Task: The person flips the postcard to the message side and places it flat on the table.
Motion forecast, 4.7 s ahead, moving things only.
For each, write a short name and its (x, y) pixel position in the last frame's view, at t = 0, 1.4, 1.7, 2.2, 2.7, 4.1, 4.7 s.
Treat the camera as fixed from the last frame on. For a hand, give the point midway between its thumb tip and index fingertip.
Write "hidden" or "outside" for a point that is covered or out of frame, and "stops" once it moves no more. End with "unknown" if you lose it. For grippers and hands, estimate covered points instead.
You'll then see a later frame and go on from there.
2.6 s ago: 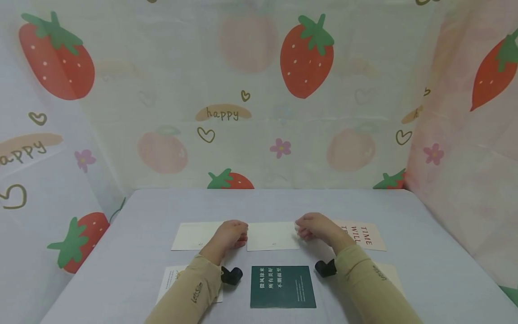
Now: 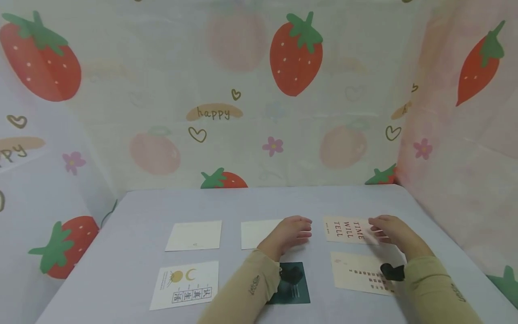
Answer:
left hand: (304, 219) (317, 220) (316, 219) (314, 219) (313, 218) (307, 217) (307, 219)

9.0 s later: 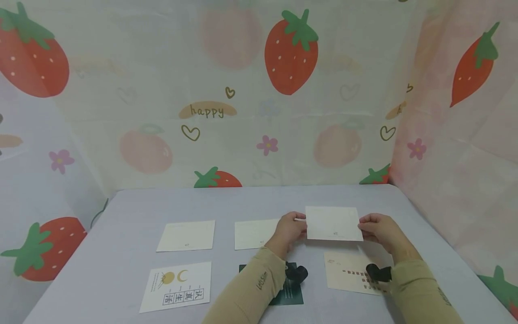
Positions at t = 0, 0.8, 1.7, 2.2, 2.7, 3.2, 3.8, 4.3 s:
left hand: (301, 217) (302, 221) (300, 224) (298, 221) (298, 219) (299, 218) (301, 224) (302, 236)
right hand: (347, 220) (347, 220) (346, 219) (345, 219) (346, 221) (348, 221) (354, 221) (367, 230)

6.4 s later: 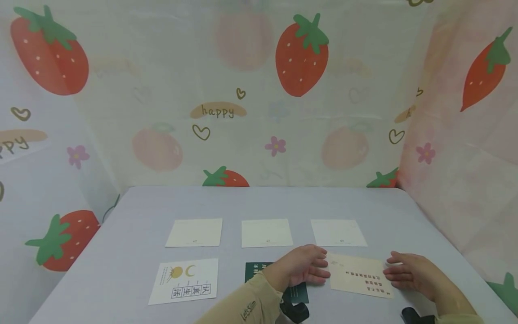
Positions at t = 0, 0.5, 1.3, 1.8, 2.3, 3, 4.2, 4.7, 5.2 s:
cream postcard with red Chinese text: (359, 275) (360, 275) (361, 274) (363, 273) (364, 272) (357, 266) (357, 260) stops
left hand: (318, 248) (317, 243) (321, 247) (324, 245) (330, 250) (326, 250) (323, 254) stops

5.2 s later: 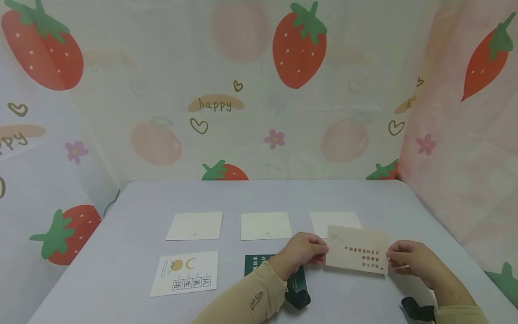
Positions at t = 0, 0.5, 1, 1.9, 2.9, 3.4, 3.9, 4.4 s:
cream postcard with red Chinese text: (358, 249) (359, 247) (361, 247) (362, 252) (356, 253) (358, 255) (357, 259) (356, 264)

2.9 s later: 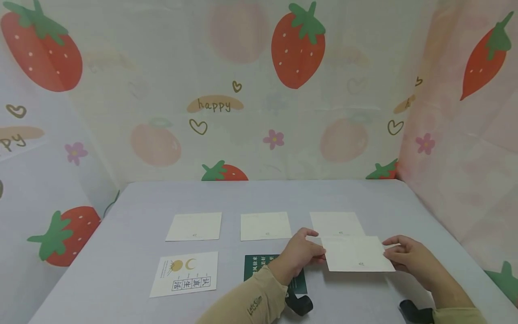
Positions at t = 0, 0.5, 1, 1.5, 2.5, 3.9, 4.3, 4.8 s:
cream postcard with red Chinese text: (356, 253) (357, 255) (357, 259) (356, 263) (355, 269) stops
left hand: (315, 237) (317, 243) (317, 250) (317, 252) (317, 255) (304, 241) (287, 235) (264, 232)
right hand: (370, 243) (372, 243) (371, 245) (368, 249) (370, 250) (365, 239) (348, 225) (327, 224)

